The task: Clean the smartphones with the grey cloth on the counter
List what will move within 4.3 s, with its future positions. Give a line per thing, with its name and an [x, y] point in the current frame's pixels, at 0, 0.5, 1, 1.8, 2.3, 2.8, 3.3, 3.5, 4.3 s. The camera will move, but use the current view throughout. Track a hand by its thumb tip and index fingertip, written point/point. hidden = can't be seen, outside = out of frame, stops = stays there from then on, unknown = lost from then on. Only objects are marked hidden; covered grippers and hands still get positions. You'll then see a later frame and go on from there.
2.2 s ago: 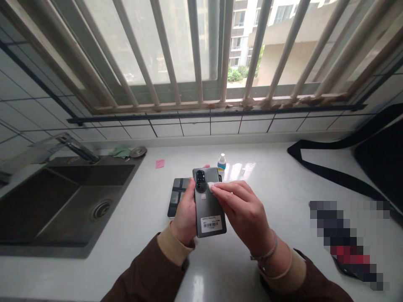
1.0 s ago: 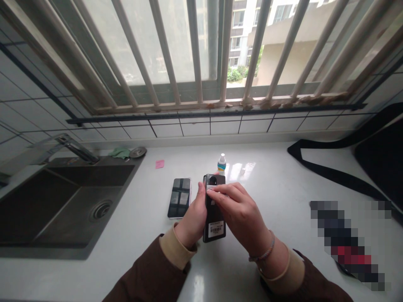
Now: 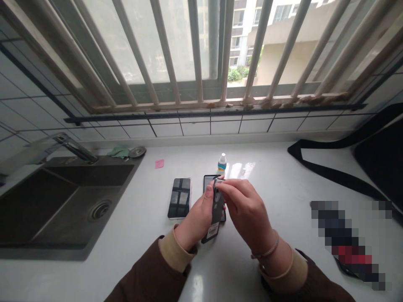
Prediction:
grey cleaning cloth: [217, 181] [208, 194] [223, 180] [239, 178] [231, 190] [231, 189] [226, 183] [226, 183] [239, 186]
right hand: [224, 192]/[214, 186] [217, 199]/[207, 197] [231, 186]/[222, 182] [244, 167]/[239, 168] [226, 183]/[228, 177] [229, 179]/[230, 182] [229, 180]/[233, 178] [230, 177]/[233, 180] [242, 179]/[239, 176]

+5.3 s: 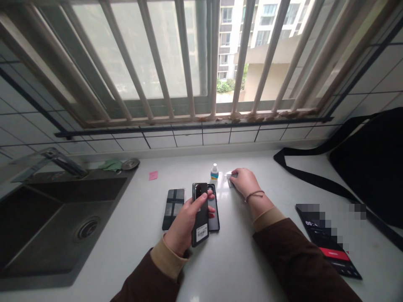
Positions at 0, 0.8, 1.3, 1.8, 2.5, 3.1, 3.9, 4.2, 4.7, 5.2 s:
dark grey smartphone with barcode sticker: [200, 215] [202, 206] [215, 204] [224, 198] [214, 207] [213, 206] [208, 201] [203, 192] [196, 194] [197, 191]
black phone case: [213, 209] [213, 209] [213, 209] [213, 209] [211, 215] [214, 209] [213, 203] [211, 193] [201, 195] [204, 191]
left hand: [209, 194]/[212, 193] [196, 187]/[205, 188] [215, 198]/[215, 184] [206, 199]/[206, 193] [203, 207]/[208, 200] [202, 205]/[207, 197] [207, 194]/[207, 191] [196, 189]/[197, 185] [187, 187]/[192, 187] [187, 186]/[190, 185]
right hand: [233, 177]/[232, 175] [213, 193]/[203, 195] [220, 187]/[206, 192] [226, 184]/[222, 191] [217, 197]/[219, 191] [216, 203]/[218, 203] [214, 197]/[213, 188] [218, 193]/[211, 202] [205, 213]/[206, 229] [207, 210]/[214, 227]

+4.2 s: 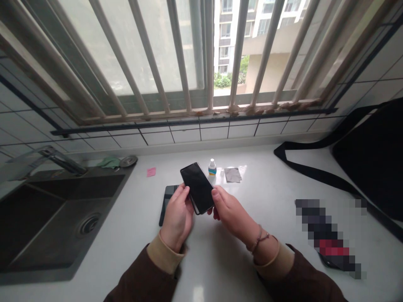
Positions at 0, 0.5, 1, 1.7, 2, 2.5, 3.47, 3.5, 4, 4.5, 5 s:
dark grey smartphone with barcode sticker: [198, 188] [189, 190] [191, 187] [192, 185] [193, 184] [194, 190] [206, 223] [206, 223] [217, 213] stops
smartphone in clear case: [166, 204] [166, 204] [166, 204] [166, 204] [166, 204] [166, 204] [166, 204] [166, 204] [166, 204] [177, 197] [180, 201]
black phone case: [198, 190] [192, 191] [192, 188] [194, 186] [196, 185] [197, 191] [209, 222] [209, 222] hidden hidden hidden
left hand: [191, 185]/[192, 181] [182, 184]/[188, 183] [182, 182]/[186, 181] [185, 182]/[187, 179] [186, 182]/[187, 175] [185, 183]/[189, 180] [202, 191]/[205, 203] [202, 191]/[204, 204] [184, 191]/[174, 185] [183, 197]/[174, 192] [186, 198]/[177, 192]
right hand: [213, 189]/[207, 198] [199, 209]/[201, 225] [202, 206]/[210, 223] [209, 198]/[214, 221] [194, 218]/[204, 230] [199, 213]/[202, 226] [216, 187]/[216, 205] [216, 187]/[216, 204] [226, 179]/[225, 195] [223, 181]/[224, 194] [220, 188]/[223, 189]

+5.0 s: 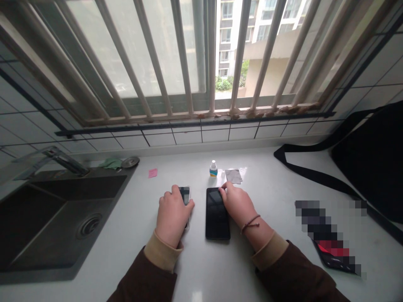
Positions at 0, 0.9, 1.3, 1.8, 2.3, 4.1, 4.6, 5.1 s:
dark grey smartphone with barcode sticker: [218, 213] [222, 223] [222, 223] [222, 223] [222, 223] [222, 223] [216, 210] [216, 210]
smartphone in clear case: [183, 200] [205, 201] [203, 223] [209, 216] [198, 197] [196, 191] [192, 194] [193, 203]
left hand: [188, 198]/[179, 193] [208, 198]/[201, 185] [195, 184]/[204, 196] [194, 184]/[201, 191] [175, 179]/[182, 184] [195, 184]/[182, 177] [194, 189]/[172, 173] [198, 200]/[179, 180]
right hand: [222, 189]/[224, 190] [211, 188]/[215, 203] [207, 198]/[209, 212] [211, 192]/[209, 212] [214, 191]/[218, 216] [202, 212]/[206, 213] [204, 217]/[204, 197] [209, 213]/[207, 196]

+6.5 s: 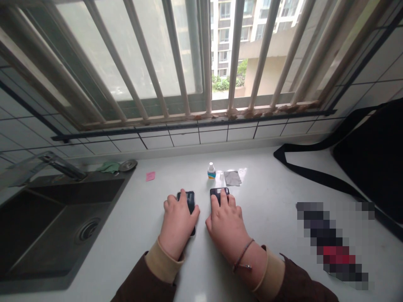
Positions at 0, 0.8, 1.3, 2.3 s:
dark grey smartphone with barcode sticker: [220, 206] [217, 211] [224, 215] [224, 215]
smartphone in clear case: [188, 206] [188, 207] [185, 221] [185, 221]
clear bottle cap: [222, 178] [222, 178] [222, 178] [215, 158]
left hand: [194, 205]/[182, 190] [195, 204]/[183, 191] [173, 191]/[173, 196] [213, 172]/[211, 170]
right hand: [213, 215]/[213, 196] [211, 203]/[215, 191] [239, 186]/[238, 183] [218, 161]/[216, 155]

